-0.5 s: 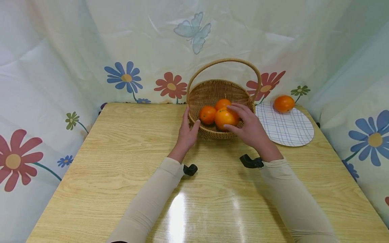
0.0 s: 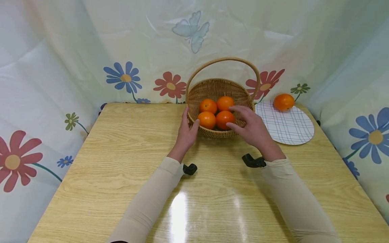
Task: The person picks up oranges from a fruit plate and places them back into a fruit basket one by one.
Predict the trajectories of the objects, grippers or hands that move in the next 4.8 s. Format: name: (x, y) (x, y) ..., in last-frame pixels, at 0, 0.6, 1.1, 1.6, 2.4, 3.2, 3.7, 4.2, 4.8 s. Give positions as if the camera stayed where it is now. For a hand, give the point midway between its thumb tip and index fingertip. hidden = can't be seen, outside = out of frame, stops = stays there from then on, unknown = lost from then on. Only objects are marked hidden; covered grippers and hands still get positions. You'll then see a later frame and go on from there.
right hand: (236, 116) (247, 116) (264, 107) (274, 100) (285, 99) (287, 101) (286, 101) (286, 103) (289, 104)

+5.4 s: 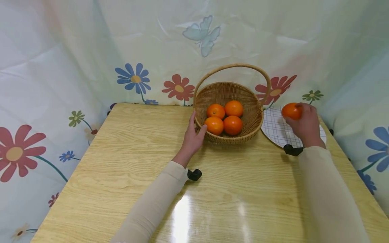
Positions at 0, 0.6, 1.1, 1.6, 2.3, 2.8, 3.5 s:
orange: (292, 112) (288, 113) (283, 113) (277, 112) (259, 114) (246, 119) (233, 130)
right hand: (301, 110) (299, 113) (293, 116) (287, 115) (269, 119) (256, 123) (255, 126)

